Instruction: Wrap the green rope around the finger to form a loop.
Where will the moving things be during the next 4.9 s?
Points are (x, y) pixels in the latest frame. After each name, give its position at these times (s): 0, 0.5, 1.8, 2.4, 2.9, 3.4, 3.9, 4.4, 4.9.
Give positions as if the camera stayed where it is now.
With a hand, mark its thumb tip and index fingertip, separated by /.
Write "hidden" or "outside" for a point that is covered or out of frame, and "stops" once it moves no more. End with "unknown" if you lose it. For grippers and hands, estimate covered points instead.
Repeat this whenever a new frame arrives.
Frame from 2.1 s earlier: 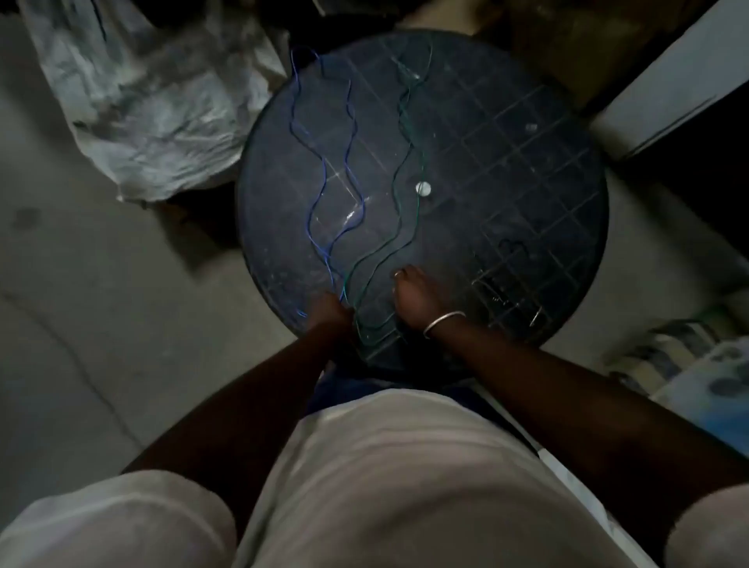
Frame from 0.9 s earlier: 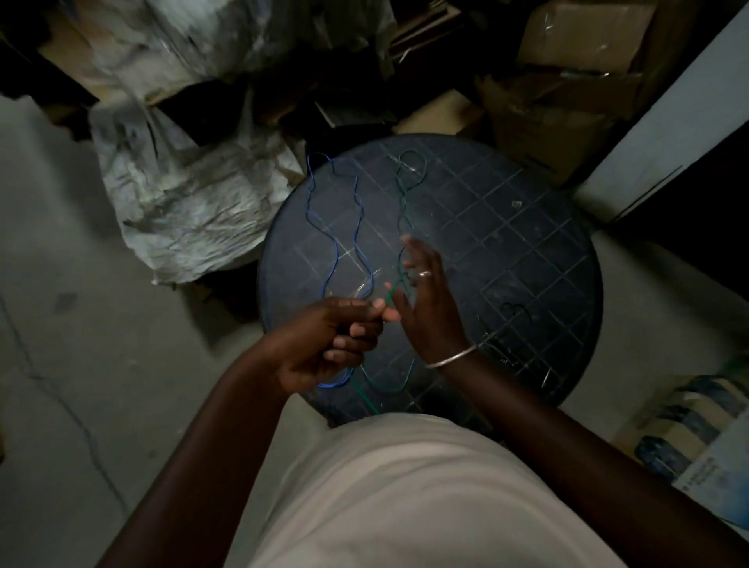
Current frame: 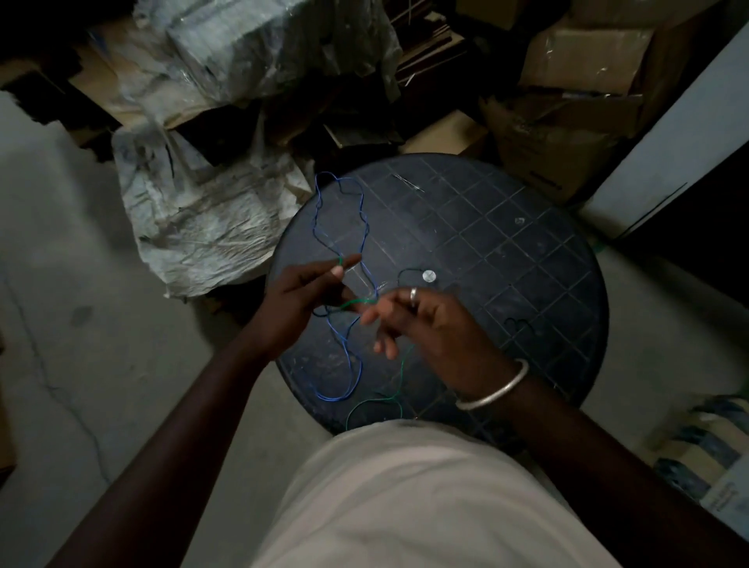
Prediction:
green rope: (363, 305) (348, 340) (366, 317) (358, 316) (366, 293) (335, 277) (372, 320) (361, 294) (340, 270)
left hand: (342, 271)/(363, 260) (356, 305)/(402, 294) (370, 268)/(418, 244) (341, 262)/(367, 244) (367, 292)/(424, 291) (320, 232)/(349, 205) (371, 310)/(401, 310) (362, 248)/(416, 232) (327, 234)/(345, 211)
right hand: (382, 307)/(366, 320) (363, 287)/(361, 300) (378, 317)/(375, 318) (403, 294)/(395, 339) (430, 209)/(416, 234) (372, 342)/(379, 381) (432, 275)/(428, 298) (392, 302)/(381, 304) (382, 327)/(388, 355)

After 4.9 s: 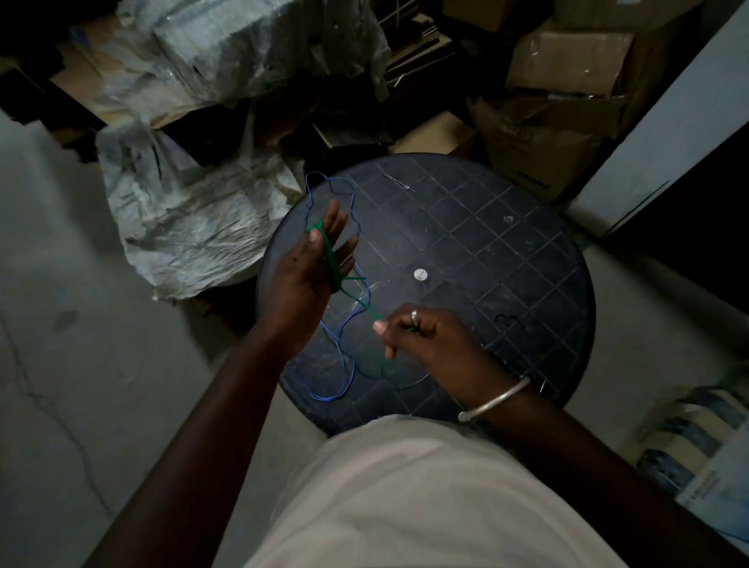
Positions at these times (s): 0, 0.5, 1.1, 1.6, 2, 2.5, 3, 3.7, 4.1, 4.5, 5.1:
green rope: (334, 267) (370, 303) (334, 262) (360, 303) (319, 295) (323, 264) (339, 306) (386, 326) (373, 286) (351, 283) (389, 315)
left hand: (320, 232)/(337, 209) (363, 294)/(393, 307) (316, 234)/(347, 210) (352, 298)/(382, 299) (331, 253)/(391, 242) (337, 276)/(346, 280) (325, 241)/(419, 260) (370, 280)/(436, 345) (271, 230)/(403, 248) (390, 286)/(392, 292) (378, 288)/(371, 325)
right hand: (376, 323)/(382, 350) (461, 243)/(452, 269) (383, 323)/(375, 351) (489, 232)/(484, 254) (414, 291)/(402, 305) (432, 297)/(444, 333) (439, 271)/(427, 290) (485, 231)/(482, 257) (408, 310)/(396, 320) (426, 337)/(416, 348) (432, 294)/(418, 286)

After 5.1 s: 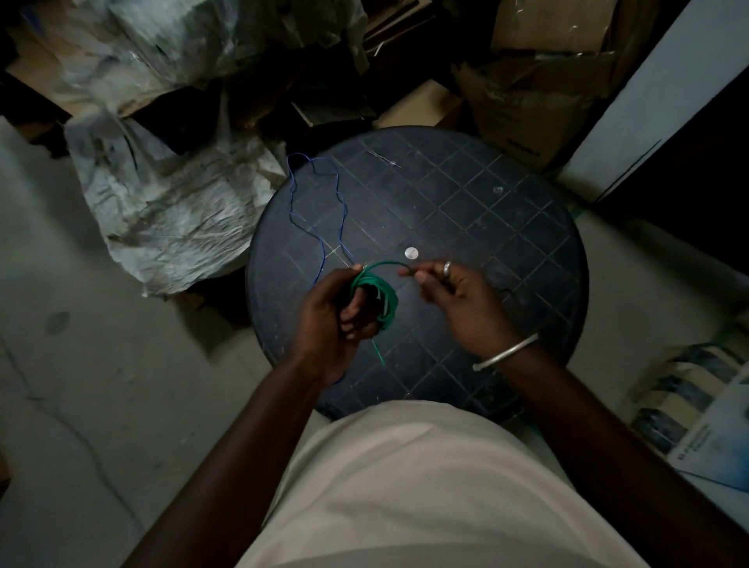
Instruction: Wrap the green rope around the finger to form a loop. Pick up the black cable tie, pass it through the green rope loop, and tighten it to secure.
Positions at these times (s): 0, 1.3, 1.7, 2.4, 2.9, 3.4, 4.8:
green rope: (374, 300) (418, 303) (414, 306) (409, 312) (405, 324) (408, 333) (399, 326)
black cable tie: (495, 292) (495, 292) (495, 292) (482, 284) (496, 299) (466, 343) (452, 331)
left hand: (361, 272)/(355, 311) (410, 285)/(415, 295) (404, 288)/(406, 297) (390, 283)/(393, 305) (392, 298)/(384, 319) (384, 301)/(383, 333) (375, 297)/(376, 327)
right hand: (419, 275)/(403, 268) (465, 320)/(479, 318) (484, 315)/(493, 315) (479, 281)/(481, 281) (497, 299)/(498, 292) (448, 341)/(451, 333) (445, 335)/(447, 328)

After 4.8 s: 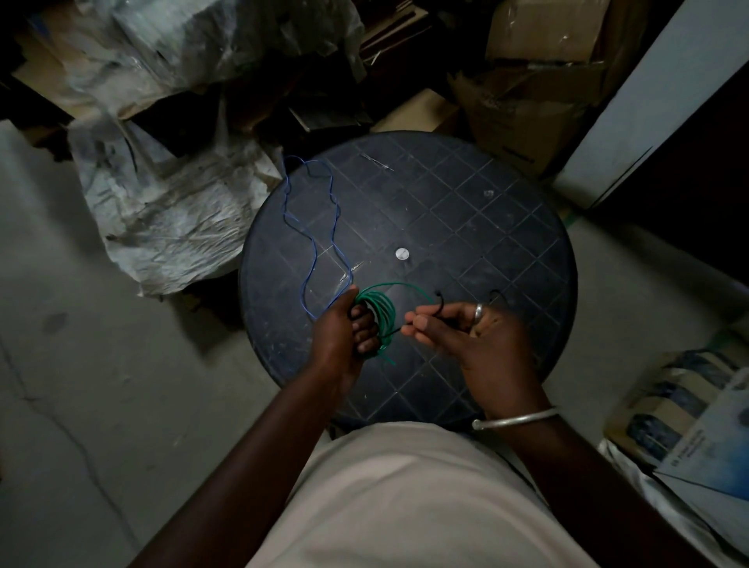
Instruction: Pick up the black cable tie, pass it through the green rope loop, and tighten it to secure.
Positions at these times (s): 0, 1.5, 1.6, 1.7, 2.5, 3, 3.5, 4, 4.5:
green rope: (378, 316) (376, 284) (375, 285) (375, 286) (386, 276) (392, 277) (396, 296) (399, 316) (400, 319)
black cable tie: (426, 317) (425, 282) (426, 281) (422, 283) (396, 291) (394, 273) (406, 284) (423, 299) (426, 302)
left hand: (356, 288)/(355, 316) (356, 259)/(356, 284) (356, 260)/(354, 285) (355, 261)/(354, 286) (369, 260)/(366, 285) (383, 255)/(401, 266) (397, 253)/(402, 258) (412, 278)/(417, 278) (419, 280)/(418, 282)
right hand: (418, 321)/(420, 313) (409, 281)/(417, 276) (409, 281)/(418, 275) (404, 283)/(413, 278) (404, 293)/(422, 304) (409, 296)/(422, 304) (443, 255)/(434, 262) (446, 257)/(443, 256) (437, 260)/(440, 251)

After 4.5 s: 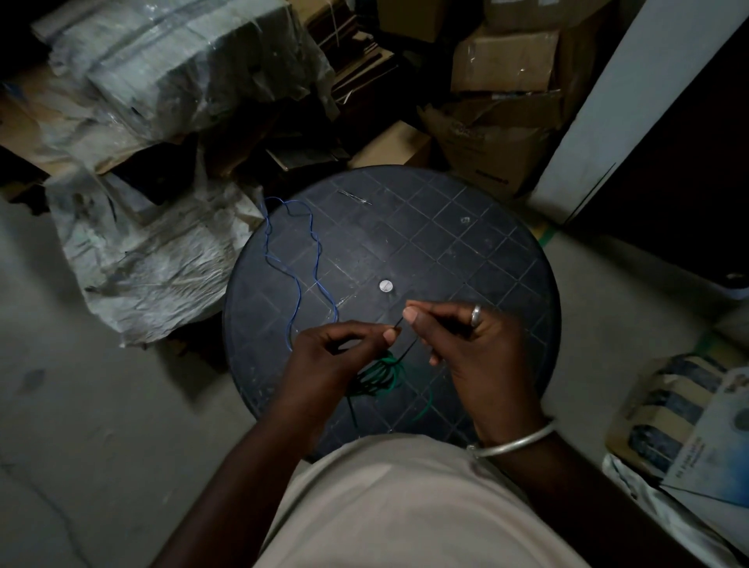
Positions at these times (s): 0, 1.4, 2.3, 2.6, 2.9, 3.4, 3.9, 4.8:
right hand: (409, 312)/(412, 303) (410, 313)/(415, 308) (409, 320)/(413, 314) (407, 324)/(411, 317) (407, 325)/(411, 319) (408, 325)/(412, 319) stops

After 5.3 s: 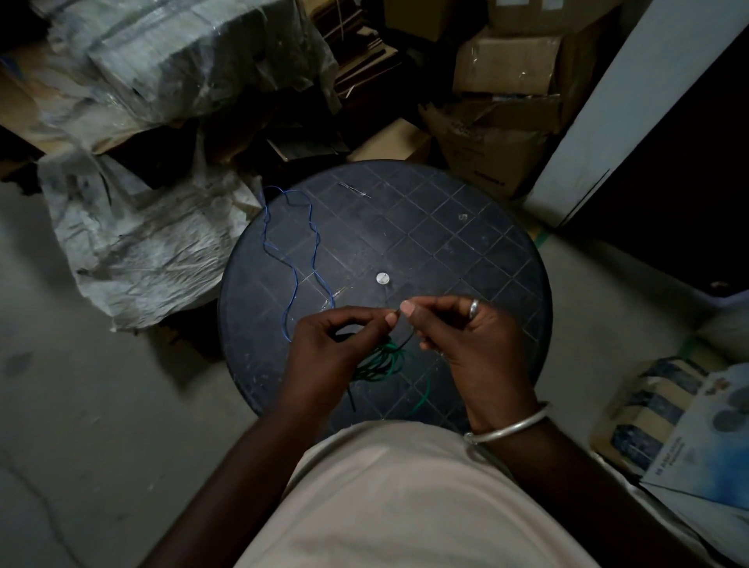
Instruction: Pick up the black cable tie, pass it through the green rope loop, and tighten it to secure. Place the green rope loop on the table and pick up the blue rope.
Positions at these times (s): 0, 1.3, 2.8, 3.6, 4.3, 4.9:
green rope: (380, 360) (380, 362) (381, 337) (382, 297) (390, 292) (389, 292)
black cable tie: (406, 338) (402, 307) (366, 265) (366, 263) (381, 264) (378, 264)
left hand: (394, 317)/(394, 315) (406, 312)/(404, 313) (369, 298)/(379, 305) (375, 278)/(379, 287) (374, 304)/(370, 296) (313, 348)/(324, 353)
right hand: (409, 307)/(413, 304) (419, 288)/(423, 289) (458, 228)/(436, 245) (387, 304)/(391, 300) (395, 297)/(399, 297) (356, 334)/(356, 342)

